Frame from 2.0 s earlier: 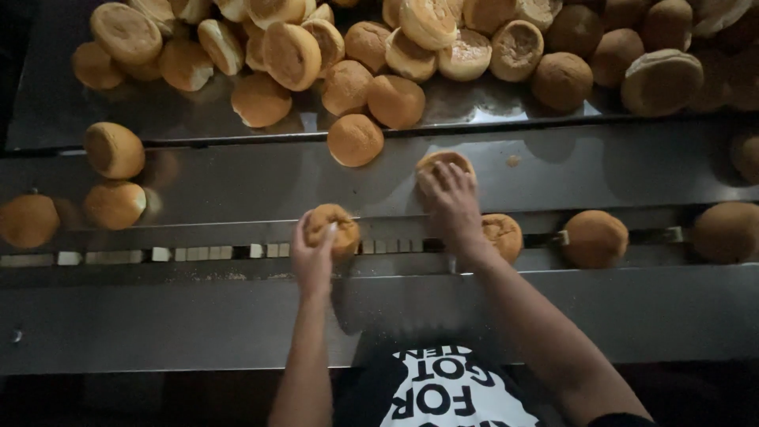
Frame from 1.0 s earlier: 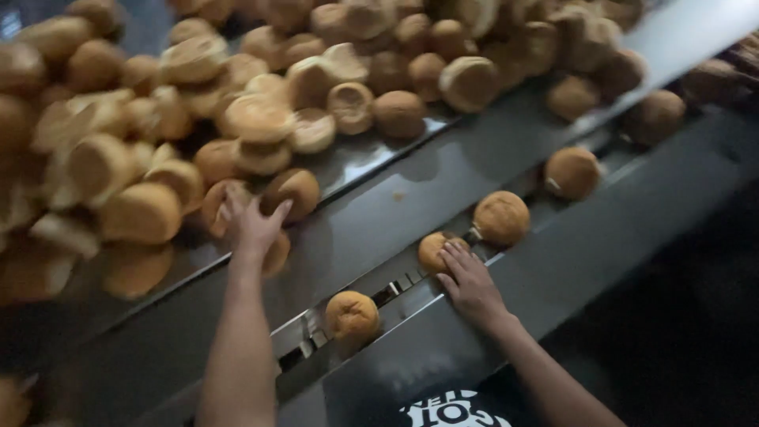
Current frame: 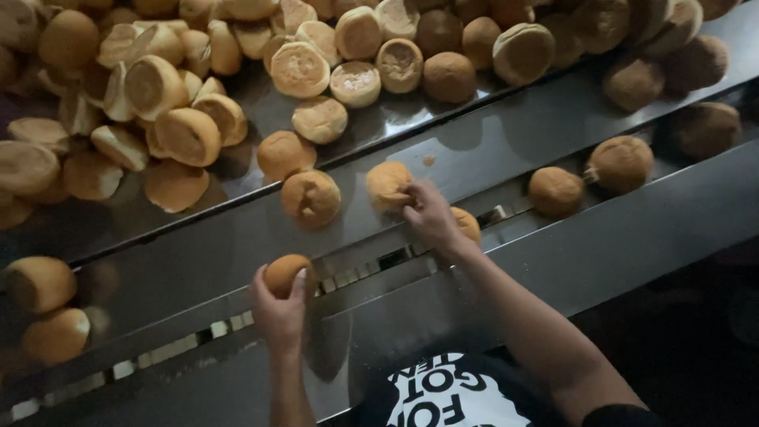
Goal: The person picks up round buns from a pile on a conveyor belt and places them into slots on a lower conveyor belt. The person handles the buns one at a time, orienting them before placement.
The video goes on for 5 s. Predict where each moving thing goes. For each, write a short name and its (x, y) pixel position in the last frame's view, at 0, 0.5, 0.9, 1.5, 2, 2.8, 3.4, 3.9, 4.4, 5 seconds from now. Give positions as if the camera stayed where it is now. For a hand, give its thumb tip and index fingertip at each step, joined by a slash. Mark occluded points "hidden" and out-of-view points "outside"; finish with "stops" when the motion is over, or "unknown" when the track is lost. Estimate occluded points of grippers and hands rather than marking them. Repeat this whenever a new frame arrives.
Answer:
round bun: (287, 275) (326, 284) (558, 192) (558, 192) (558, 192) (558, 192) (558, 192) (558, 192) hidden hidden
round bun: (389, 185) (394, 255) (426, 246) (637, 156) stops
round bun: (311, 198) (311, 198) (311, 198) (368, 205) (411, 224) (429, 245) outside stops
round bun: (285, 155) (285, 155) (287, 154) (326, 183) (238, 292) (721, 125) stops
round bun: (319, 120) (319, 120) (319, 120) (319, 120) (319, 120) (319, 120) (319, 120) (319, 120) (438, 234) (442, 247)
round bun: hidden hidden hidden hidden hidden hidden hidden hidden (608, 137) (505, 272)
left hand: (303, 275)/(265, 268) (328, 265)/(301, 246) (315, 169)/(276, 145) (331, 192)/(305, 196) (249, 314)/(224, 300) (323, 235)/(306, 218) (377, 64)/(348, 20) (384, 132)/(377, 103) (449, 265)/(436, 224) (423, 282)/(397, 251)
right hand: (404, 210)/(399, 193) (406, 289)/(401, 265) (432, 283)/(429, 256) (369, 240)/(363, 188) (414, 244)/(421, 195) (430, 265)/(415, 235) (555, 59)/(585, 31) (496, 54)/(501, 29) (602, 144)/(642, 114) (537, 290)/(522, 256)

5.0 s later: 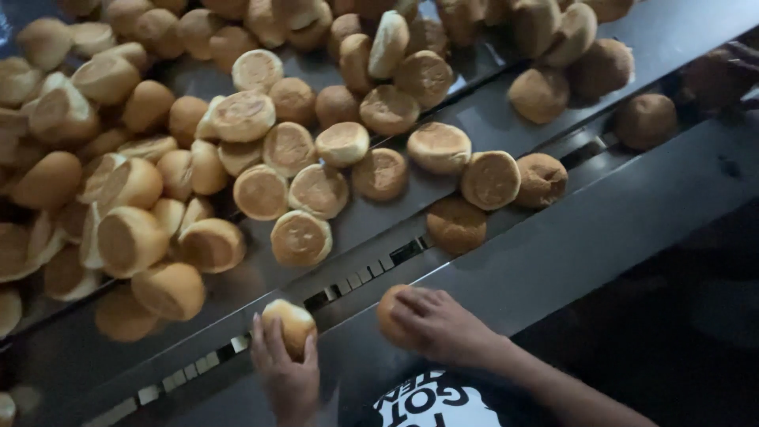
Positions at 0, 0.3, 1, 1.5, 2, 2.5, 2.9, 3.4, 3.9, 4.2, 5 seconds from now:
round bun: (288, 326) (307, 311) (333, 302) (541, 205) (541, 205) (541, 205) (541, 205) (541, 205) (541, 205) hidden hidden
round bun: (403, 314) (413, 316) (413, 316) (423, 322) (282, 342) (336, 294) (339, 324) stops
round bun: (491, 180) (523, 158) (453, 228) (494, 210) (647, 138) (647, 138) (647, 138) hidden hidden hidden hidden
round bun: (439, 147) (439, 147) (439, 147) (439, 147) (429, 145) (427, 242) (441, 235) (434, 262) stops
round bun: (379, 174) (379, 174) (379, 174) (379, 174) (379, 174) (379, 174) (379, 174) (353, 218) (321, 303) (332, 303) (400, 299)
round bun: (301, 238) (301, 238) (301, 238) (301, 238) (301, 238) (301, 238) (290, 231) (254, 289) (240, 319) (241, 340) (181, 384)
round bun: (318, 191) (318, 191) (318, 191) (318, 191) (318, 191) (318, 191) (318, 191) (297, 258) (299, 285) (308, 287) (307, 311)
left hand: (313, 338)/(278, 313) (321, 318)/(296, 300) (389, 284)/(368, 253) (443, 346)/(447, 307) (311, 325)/(272, 311) (357, 290)/(316, 269) (333, 252)/(301, 231) (270, 296)/(255, 288) (278, 315)/(262, 306) (294, 319)/(282, 314) (289, 336)/(266, 322)
right hand: (410, 347)/(394, 313) (475, 186)/(506, 143) (476, 211)/(481, 196) (483, 196)/(497, 179) (449, 166)/(444, 146) (421, 245)/(422, 222) (405, 246)/(406, 226) (370, 232)/(366, 206) (352, 279)/(332, 259) (346, 292)/(320, 257) (337, 265)/(346, 256)

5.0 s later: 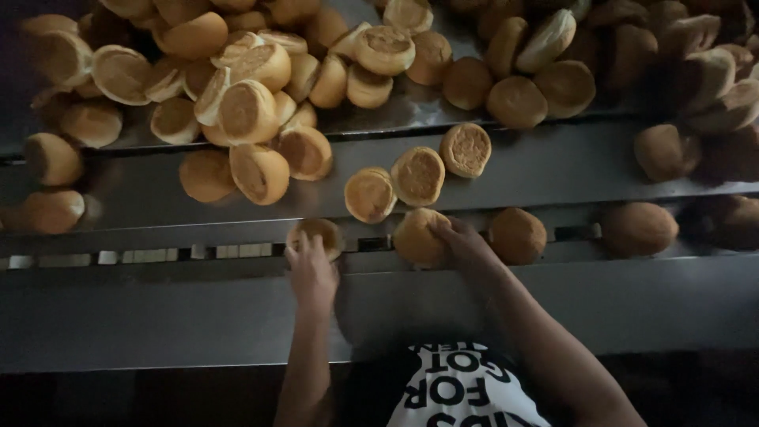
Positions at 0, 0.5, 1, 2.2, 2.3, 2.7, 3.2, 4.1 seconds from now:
round bun: (314, 241) (438, 248) (438, 248) (438, 248) (438, 248) (438, 248) (438, 248) hidden
round bun: (421, 236) (484, 231) (680, 219) (680, 219) (680, 219) (680, 219) (680, 219) hidden
round bun: (370, 195) (370, 195) (380, 188) (353, 243) stops
round bun: (417, 176) (417, 176) (417, 172) (428, 238) (437, 239) (570, 222) stops
round bun: (259, 173) (259, 173) (259, 173) (257, 168) (260, 163) (408, 216) (385, 247) (413, 239)
round bun: (248, 113) (248, 113) (248, 113) (248, 113) (248, 113) (248, 113) (256, 114) (239, 186)
round bun: hidden hidden (260, 69) (260, 69) (260, 69) (260, 69) (260, 69) (212, 92)
left hand: (336, 264)/(321, 242) (369, 232)/(361, 223) (376, 203)/(370, 179) (300, 176)/(237, 153) (296, 170)/(244, 145) (398, 224)/(391, 198) (290, 137)/(242, 95) (210, 188)/(230, 158)
right hand: (419, 219)/(422, 217) (454, 221)/(461, 193) (423, 191)/(420, 168) (419, 256)/(422, 237) (428, 251)/(437, 246) (405, 248)/(425, 195) (388, 267)/(393, 217) (417, 249)/(437, 207)

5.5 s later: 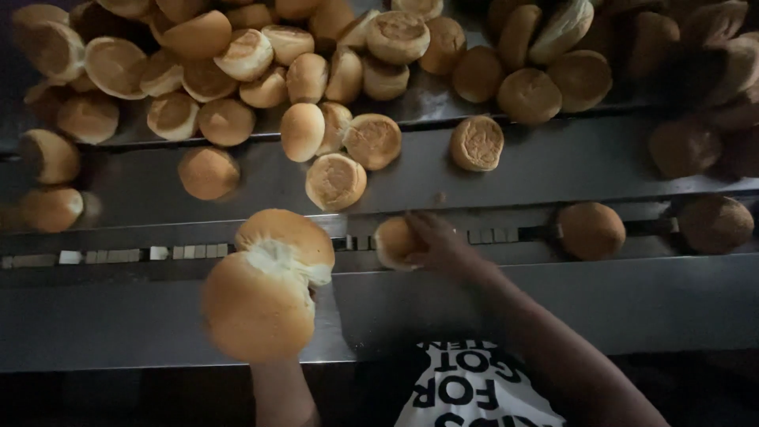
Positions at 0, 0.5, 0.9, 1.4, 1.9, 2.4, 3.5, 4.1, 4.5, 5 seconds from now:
round bun: (477, 144) (477, 144) (477, 144) (477, 144) (414, 214) (676, 239) (676, 239) (676, 239) (676, 239) hidden
round bun: (257, 306) (449, 317) (456, 251) (474, 236) (732, 250) (732, 250) (732, 250) (732, 250) hidden hidden
round bun: (285, 243) (488, 269) (624, 229) (740, 234) (740, 234) hidden hidden hidden hidden hidden
round bun: (400, 242) (597, 232) (597, 232) (597, 232) (597, 232) (597, 232) hidden hidden hidden hidden
round bun: (336, 181) (336, 181) (336, 181) (336, 181) (342, 182) (402, 233) hidden hidden hidden hidden
round bun: (332, 126) (332, 126) (332, 126) (332, 126) (332, 126) (332, 126) (414, 251) (416, 249) (540, 246) (540, 246)
round bun: (372, 141) (372, 141) (372, 141) (372, 141) (372, 141) (476, 207) (473, 324) (532, 246) (651, 240) (651, 240)
round bun: (302, 132) (302, 132) (302, 132) (302, 132) (302, 132) (302, 132) (302, 132) (302, 132) (281, 202) (357, 217)
left hand: (275, 295)/(261, 281) (408, 321)/(420, 301) (393, 254)/(395, 247) (435, 267)/(445, 253) (365, 203)/(334, 162) (407, 257)/(398, 222) (418, 266)/(393, 221) (409, 255)/(392, 224) (325, 185)/(278, 158) (378, 232)/(379, 206)
right hand: (406, 262)/(404, 213) (493, 279)/(462, 236) (612, 227)/(633, 209) (516, 192)/(539, 152) (416, 220)/(417, 193) (454, 228)/(463, 188) (452, 286)/(429, 260) (530, 230)/(542, 210) (561, 235)/(565, 217) (391, 205)/(387, 165)

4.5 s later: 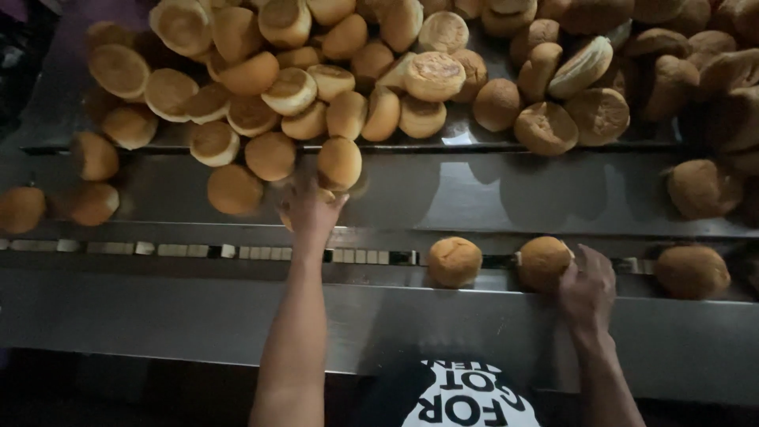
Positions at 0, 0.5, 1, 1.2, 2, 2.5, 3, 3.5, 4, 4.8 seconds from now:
round bun: (302, 208) (372, 228) (351, 249) (367, 263) (550, 253) (662, 211) (662, 211) (662, 211) hidden hidden
round bun: (339, 163) (339, 163) (344, 169) (353, 221) (571, 217) (571, 217) (571, 217) (571, 217) (571, 217) hidden
round bun: (346, 115) (346, 115) (346, 115) (347, 187) (368, 252) (436, 239) (488, 253) stops
round bun: (546, 128) (546, 128) (546, 128) (546, 128) (546, 128) (550, 124) (440, 198) (334, 255) (342, 250) (688, 186)
round bun: (596, 116) (596, 116) (596, 116) (596, 116) (596, 116) (603, 111) (465, 190) (423, 261) (434, 262) (706, 236)
round bun: (270, 155) (270, 155) (270, 155) (270, 155) (270, 155) (270, 155) (270, 155) (270, 155) (270, 155) (428, 221)
left hand: (345, 195)/(305, 167) (391, 244)/(394, 219) (352, 235)/(334, 217) (365, 202)/(323, 188) (367, 280)/(344, 238) (436, 270)/(428, 236) (416, 254)/(376, 217) (347, 277)/(329, 232) (356, 242)/(340, 224) (429, 254)/(421, 208)
right hand: (572, 264)/(576, 246) (405, 219)/(405, 181) (364, 181)/(373, 148) (378, 248)/(369, 212) (554, 264)/(558, 241) (550, 162)/(567, 118) (460, 221)/(459, 213) (431, 276)/(434, 258) (453, 268)/(458, 242) (429, 233)/(452, 198)

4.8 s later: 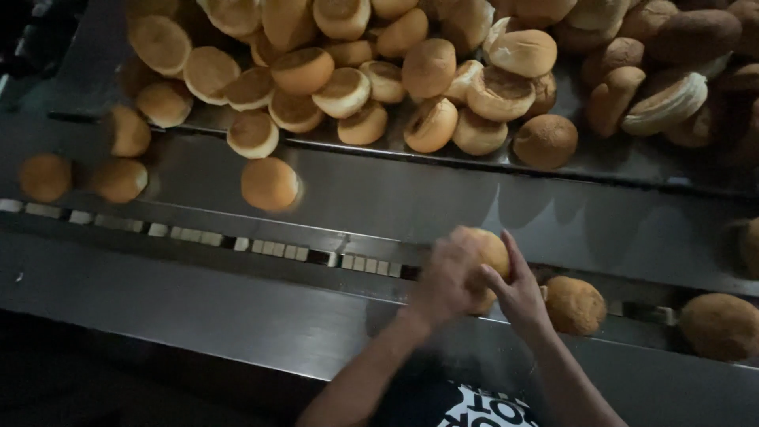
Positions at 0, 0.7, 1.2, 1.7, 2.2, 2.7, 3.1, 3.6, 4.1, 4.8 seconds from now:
round bun: (480, 255) (433, 285) (502, 295) (582, 290) (684, 335) (684, 335) (684, 335) hidden hidden hidden
round bun: (269, 184) (332, 224) (414, 277) (661, 277) (661, 277) (661, 277) (661, 277) (661, 277) (661, 277) hidden
round bun: hidden hidden hidden hidden (585, 228) (460, 309) (637, 422) stops
round bun: hidden hidden hidden hidden (583, 228) (429, 303) hidden (501, 379) outside outside
round bun: hidden hidden hidden hidden (509, 186) (378, 233) (461, 309) (346, 293) (463, 345) (446, 283)
round bun: hidden hidden hidden hidden (452, 159) (284, 228) (381, 288) (265, 287) (410, 311) (361, 266)
left hand: (472, 286)/(470, 236) (334, 237)/(326, 216) (387, 282)/(395, 254) (524, 144)/(516, 97) (443, 171)/(459, 167) (281, 253)/(300, 238) (360, 315)/(372, 313) (274, 320)/(288, 291) (395, 322)/(415, 316) (371, 288)/(371, 266)
right hand: (481, 269)/(506, 230) (453, 299)/(455, 265) (498, 308)/(503, 275) (560, 308)/(568, 281) (515, 244)/(541, 208) (471, 265)/(467, 262) (449, 352)/(455, 288) (442, 295)/(463, 262) (481, 364)/(479, 295) (465, 308)/(474, 274)

